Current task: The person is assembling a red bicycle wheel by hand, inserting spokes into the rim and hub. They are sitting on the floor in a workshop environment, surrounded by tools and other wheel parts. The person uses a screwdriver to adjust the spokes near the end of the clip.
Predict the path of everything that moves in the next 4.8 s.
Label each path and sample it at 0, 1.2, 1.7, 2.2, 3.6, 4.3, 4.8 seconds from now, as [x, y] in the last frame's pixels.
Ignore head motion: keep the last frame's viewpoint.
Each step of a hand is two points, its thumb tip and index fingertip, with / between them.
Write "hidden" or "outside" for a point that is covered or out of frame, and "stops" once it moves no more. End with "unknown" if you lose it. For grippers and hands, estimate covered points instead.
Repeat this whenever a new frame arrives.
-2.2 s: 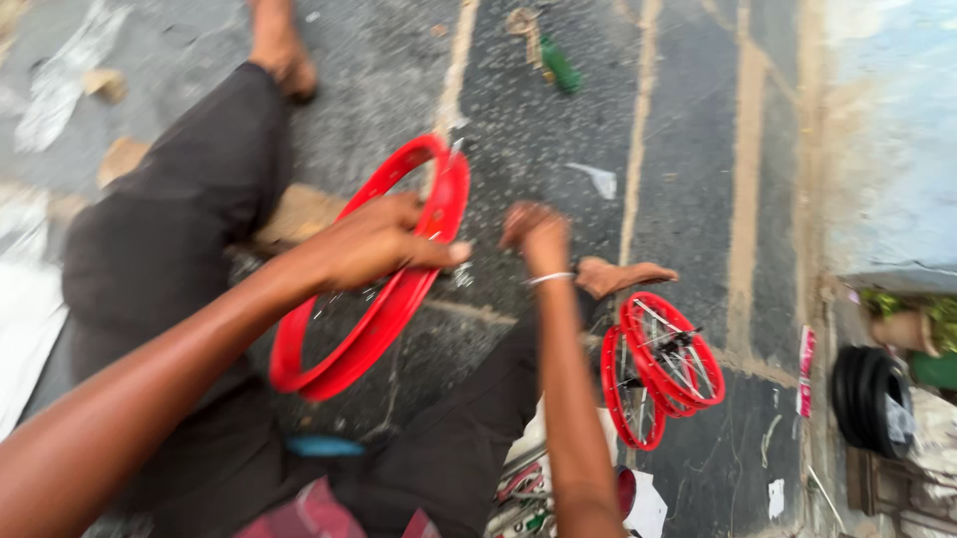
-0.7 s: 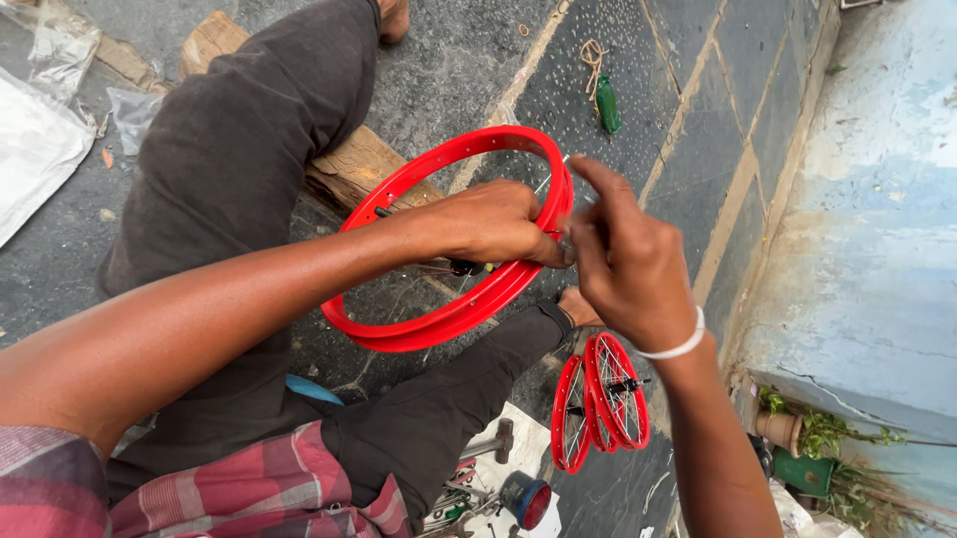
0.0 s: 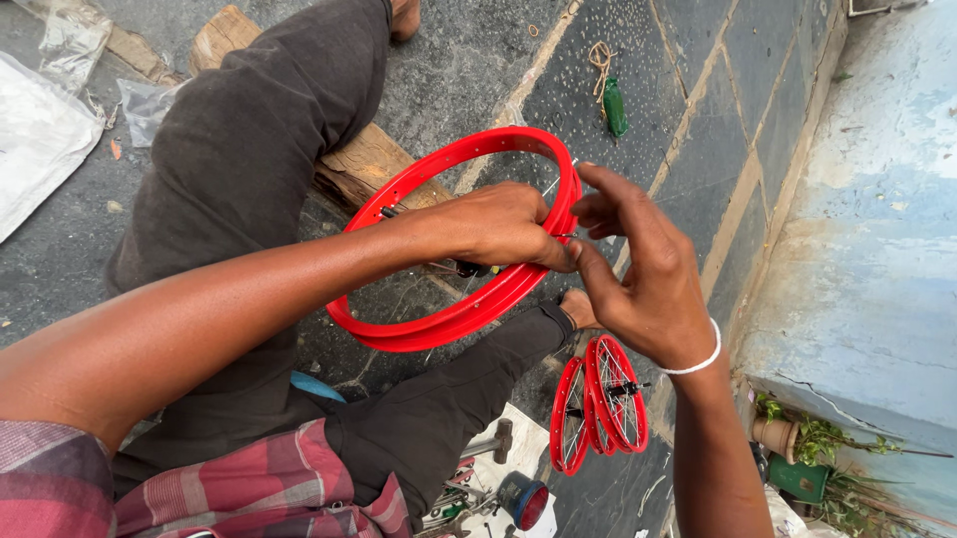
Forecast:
red bicycle wheel with black hub, partly spoked: [453, 239] [463, 244] [482, 242] [488, 225] [491, 165] [504, 176] [492, 197]
left hand: [577, 263]/[539, 256] [571, 285]/[510, 278] [574, 274]/[520, 262] [553, 208]/[524, 201] [528, 229]/[526, 174] [495, 245]/[503, 197] [505, 255]/[520, 187]
right hand: [581, 233]/[588, 171] [592, 178]/[598, 136] [630, 175]/[646, 160] [553, 330]/[560, 322] [443, 212]/[452, 214] [497, 195]/[492, 189] [480, 220]/[480, 200]

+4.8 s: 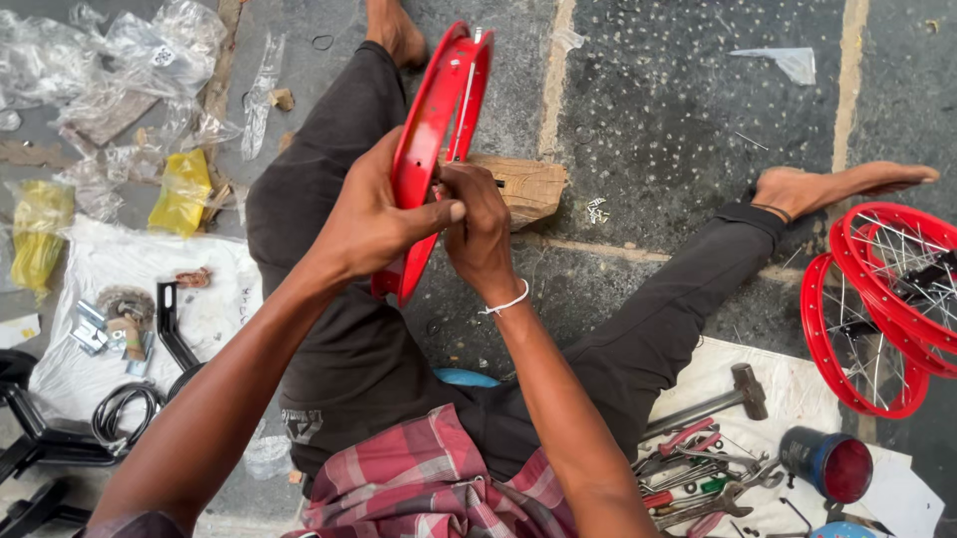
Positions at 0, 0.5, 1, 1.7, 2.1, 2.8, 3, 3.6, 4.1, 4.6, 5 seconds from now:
red bicycle wheel with black hub, partly spoked: [431, 164] [439, 163] [439, 161] [417, 187] [400, 194] [407, 195] [412, 196] [409, 198] [422, 191] [409, 194] [406, 185]
left hand: [458, 210]/[445, 139] [457, 225]/[452, 150] [450, 237]/[447, 163] [455, 238]/[448, 152] [447, 231]/[446, 161] [449, 226]/[450, 159] [451, 227]/[451, 163] [459, 222]/[455, 165] [457, 225]/[456, 153] [458, 231]/[453, 155] [455, 234]/[445, 156]
right hand: [447, 190]/[444, 171] [433, 186]/[441, 163] [611, 215]/[621, 207] [619, 166]/[615, 186] [428, 145]/[416, 95] [444, 153]/[444, 129] [450, 150]/[452, 134] [430, 158]/[438, 144] [435, 137]/[437, 126] [441, 149]/[432, 109] [438, 159]/[430, 120]

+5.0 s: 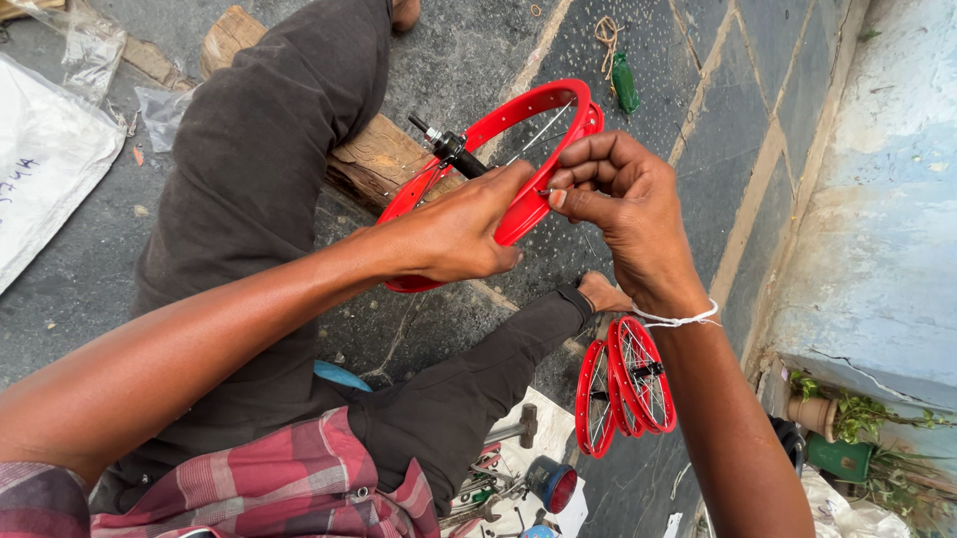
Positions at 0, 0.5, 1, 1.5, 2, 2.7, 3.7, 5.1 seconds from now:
red bicycle wheel with black hub, partly spoked: [489, 187] [491, 183] [492, 178] [492, 181] [511, 200] [550, 181] [517, 182] [481, 188]
left hand: [516, 255]/[532, 183] [515, 254]/[533, 191] [509, 250]/[525, 191] [546, 160]/[517, 186] [540, 173]/[543, 156] [574, 157]/[582, 135] [521, 233]/[546, 162] [528, 245]/[538, 176]
right hand: [558, 196]/[566, 159] [548, 191]/[558, 167] [541, 187]/[553, 189] [495, 197]/[496, 175] [497, 190]/[489, 177] [521, 175]/[518, 159] [541, 184]/[556, 163] [576, 157]/[591, 139]

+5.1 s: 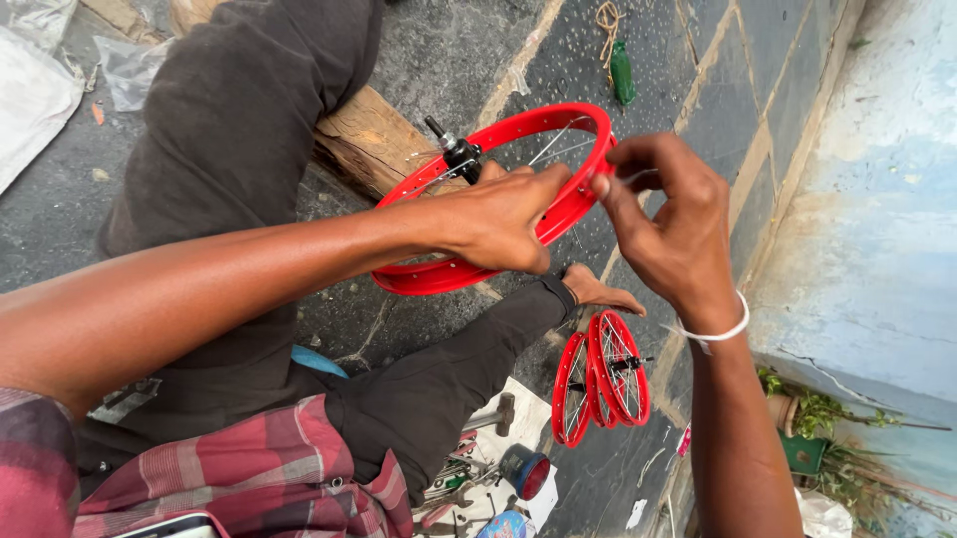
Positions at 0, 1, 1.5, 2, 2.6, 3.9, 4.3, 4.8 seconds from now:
red bicycle wheel with black hub, partly spoked: [493, 200] [497, 201] [513, 197] [562, 211] [578, 192] [520, 174] stops
left hand: [539, 263]/[553, 189] [546, 270]/[555, 202] [561, 291]/[578, 181] [554, 283]/[558, 211] [577, 259]/[562, 209] [552, 247]/[556, 208] [553, 245]/[557, 208] [553, 239]/[554, 208]
right hand: [598, 176]/[616, 157] [603, 183]/[627, 158] [610, 177]/[629, 158] [615, 233]/[618, 236] [491, 265]/[495, 269] [585, 225]/[598, 185] [583, 222]/[593, 189] [570, 232]/[579, 219]

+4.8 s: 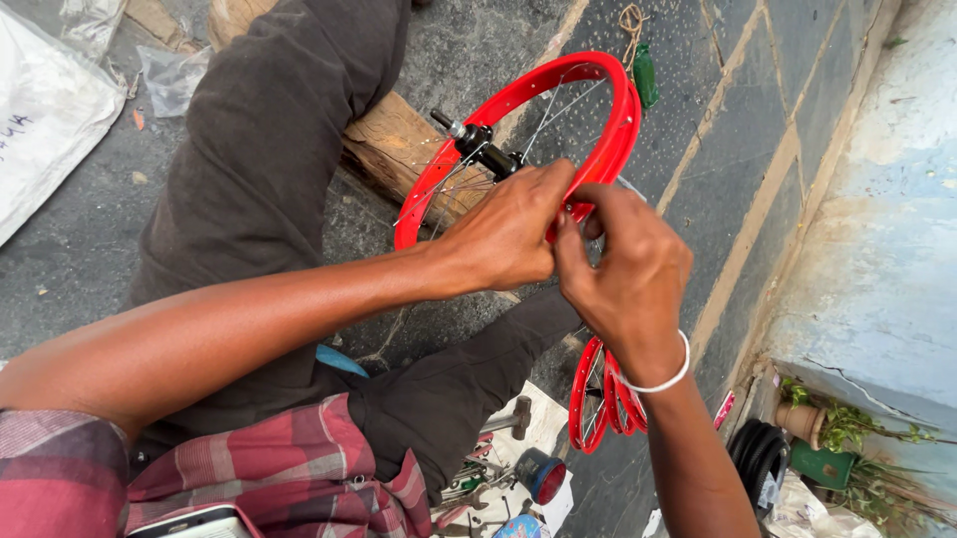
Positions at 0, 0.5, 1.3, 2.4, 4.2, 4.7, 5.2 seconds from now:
red bicycle wheel with black hub, partly spoked: [517, 164] [534, 163] [569, 157] [572, 163] hidden [509, 99] [499, 83]
left hand: [560, 228]/[560, 196] [554, 234]/[557, 193] [530, 156]/[527, 125] [500, 158]/[486, 105] [535, 90]/[527, 69] [489, 122]/[463, 95] [487, 126]/[462, 125]
right hand: [575, 220]/[585, 206] [575, 216]/[584, 208] [691, 366]/[694, 335] [551, 202]/[556, 156] unknown

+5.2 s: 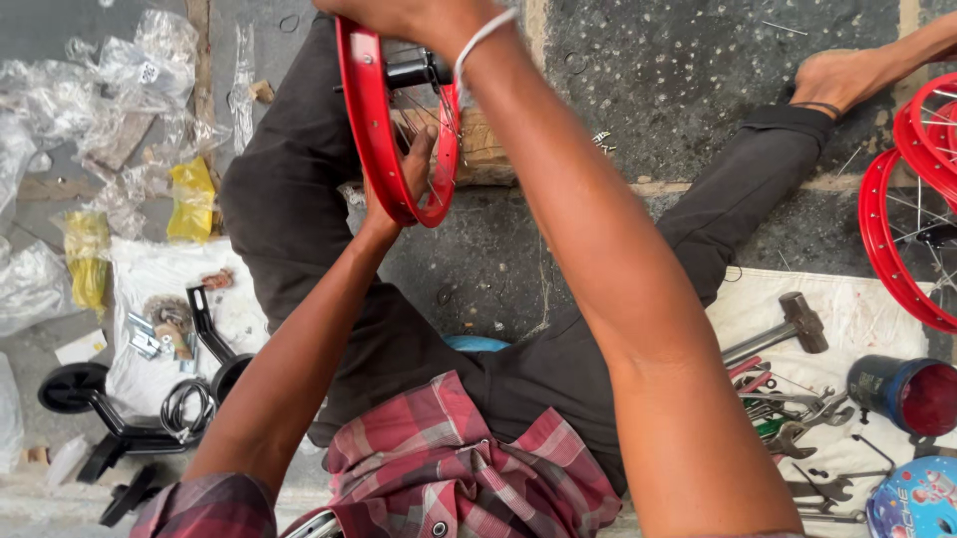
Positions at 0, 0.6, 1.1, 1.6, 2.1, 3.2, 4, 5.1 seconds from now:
red bicycle wheel with black hub, partly spoked: [404, 82] [473, 91] [504, 101] [498, 110] [503, 123] [464, 89] [459, 90] [457, 105]
left hand: [423, 120]/[412, 136] [456, 128]/[445, 141] [464, 145]/[433, 151] [468, 138]/[449, 137] [456, 157]/[443, 138] [470, 165]/[443, 123] [459, 169]/[424, 114] [472, 155]/[418, 79]

